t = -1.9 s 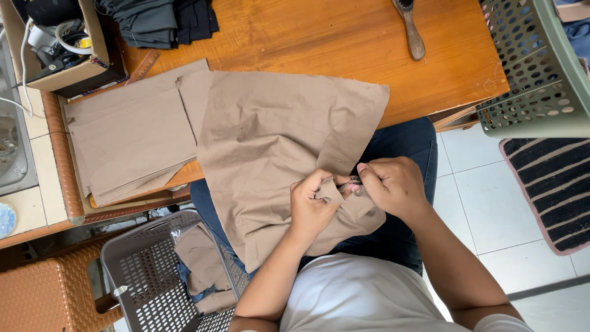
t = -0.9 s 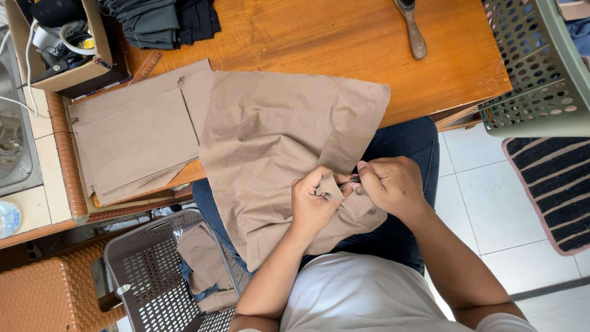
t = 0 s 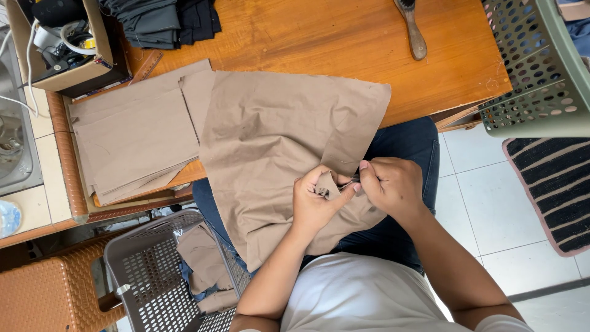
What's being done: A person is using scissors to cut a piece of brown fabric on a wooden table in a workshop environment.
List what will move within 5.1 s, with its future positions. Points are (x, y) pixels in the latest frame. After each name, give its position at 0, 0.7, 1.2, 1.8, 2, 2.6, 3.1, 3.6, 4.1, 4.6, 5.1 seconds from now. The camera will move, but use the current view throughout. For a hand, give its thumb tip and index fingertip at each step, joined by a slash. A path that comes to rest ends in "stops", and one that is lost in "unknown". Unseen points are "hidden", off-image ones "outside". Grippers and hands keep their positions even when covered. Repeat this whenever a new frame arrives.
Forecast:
small black thread scissors: (358, 178) (394, 174) (410, 185) (401, 191) (399, 185) (364, 194) (362, 192) stops
left hand: (357, 185)/(339, 188) (339, 174)/(317, 172) (314, 165)/(323, 183) (362, 203)/(331, 186) (364, 202)/(329, 189) (365, 200)/(333, 200) stops
right hand: (366, 157)/(383, 191) (365, 177)/(370, 181) (375, 191)/(383, 195) (366, 197)/(376, 204) (370, 201)/(374, 181) (376, 173)/(382, 201) (373, 169)/(386, 202) (375, 169)/(387, 201) (371, 171)/(386, 202) (373, 170)/(388, 202) (368, 170)/(386, 202)

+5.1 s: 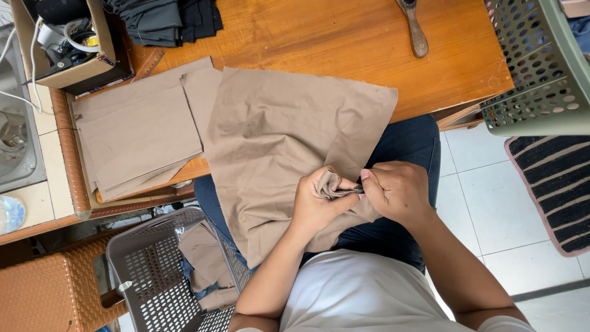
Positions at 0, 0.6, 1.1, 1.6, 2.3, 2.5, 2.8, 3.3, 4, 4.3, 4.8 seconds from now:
small black thread scissors: (360, 188) (362, 186) (359, 188) (360, 188) (370, 179) (369, 179) (366, 181) stops
left hand: (363, 197)/(338, 196) (364, 195)/(338, 196) (362, 199)/(337, 197) (361, 197)/(338, 196) (359, 188)/(340, 184) (359, 188)/(339, 177) (356, 187)/(339, 178) (358, 191)/(346, 181) stops
right hand: (368, 166)/(386, 198) (372, 163)/(387, 198) (367, 165)/(384, 199) (368, 165)/(385, 199) (382, 158)/(393, 196) (380, 158)/(391, 196) (376, 159)/(390, 195) stops

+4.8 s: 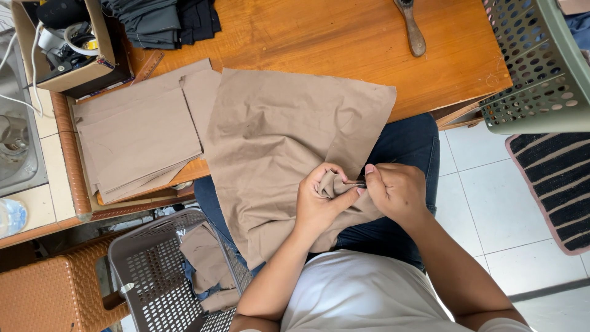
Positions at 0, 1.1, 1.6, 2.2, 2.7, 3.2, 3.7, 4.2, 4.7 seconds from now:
left hand: (359, 190)/(344, 182) (360, 191)/(347, 183) (361, 192)/(348, 183) (358, 185)/(355, 180) (362, 186)/(355, 180) (362, 187)/(355, 180) (364, 188)/(357, 181) stops

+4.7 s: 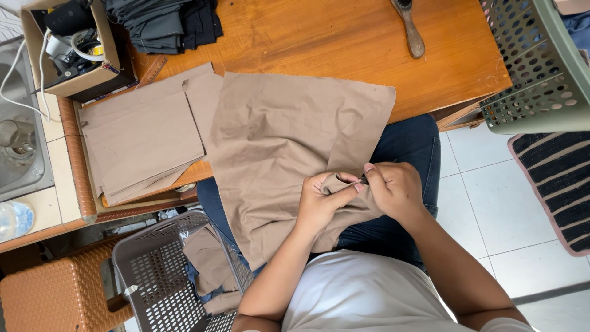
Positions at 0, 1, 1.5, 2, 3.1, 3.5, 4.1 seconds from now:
small black thread scissors: (363, 181) (364, 181) (363, 183) (362, 183) (399, 185) (409, 189) (402, 186)
left hand: (366, 187)/(361, 180) (369, 188)/(363, 180) (367, 191)/(361, 181) (367, 194)/(360, 184) (342, 177)/(336, 173) (341, 184)/(338, 178) (364, 200)/(336, 198)
right hand: (372, 161)/(384, 195) (375, 161)/(385, 197) (373, 161)/(385, 197) (371, 162)/(381, 198) (369, 185)/(377, 194) (380, 189)/(388, 202) (375, 192)/(379, 193)

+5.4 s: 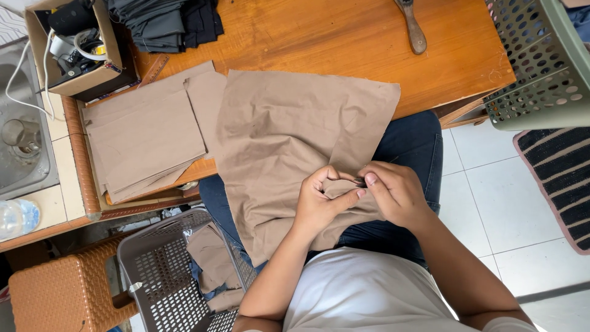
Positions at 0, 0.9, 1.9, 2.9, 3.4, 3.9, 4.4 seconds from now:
small black thread scissors: (361, 182) (366, 180) (371, 182) (364, 195) stops
left hand: (367, 193)/(341, 194) (339, 168)/(359, 175) (369, 210)/(337, 198) (364, 205)/(361, 196) stops
right hand: (370, 171)/(357, 184) (372, 166)/(377, 196) (378, 167)/(373, 193) (373, 181)/(367, 202) (372, 178)/(381, 207) stops

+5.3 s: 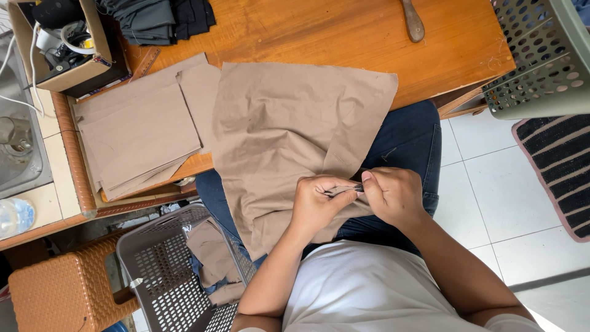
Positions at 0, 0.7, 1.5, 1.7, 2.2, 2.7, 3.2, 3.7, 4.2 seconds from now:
small black thread scissors: (360, 187) (359, 183) (383, 173) (379, 176) (378, 178) (394, 177) (391, 172) (356, 182) (355, 183)
left hand: (359, 193)/(358, 188) (361, 192)/(359, 185) (342, 183)/(344, 182) (349, 187)/(346, 182) (369, 198)/(346, 201) (355, 185)/(341, 185) (348, 185)/(348, 174) (354, 189)/(352, 179) (355, 187)/(352, 177)
right hand: (367, 169)/(382, 200) (370, 163)/(380, 197) (394, 153)/(388, 185) (390, 154)/(392, 191) (389, 156)/(388, 193) (366, 175)/(365, 172) (380, 172)/(374, 169) (367, 164)/(369, 194) (365, 165)/(372, 198)

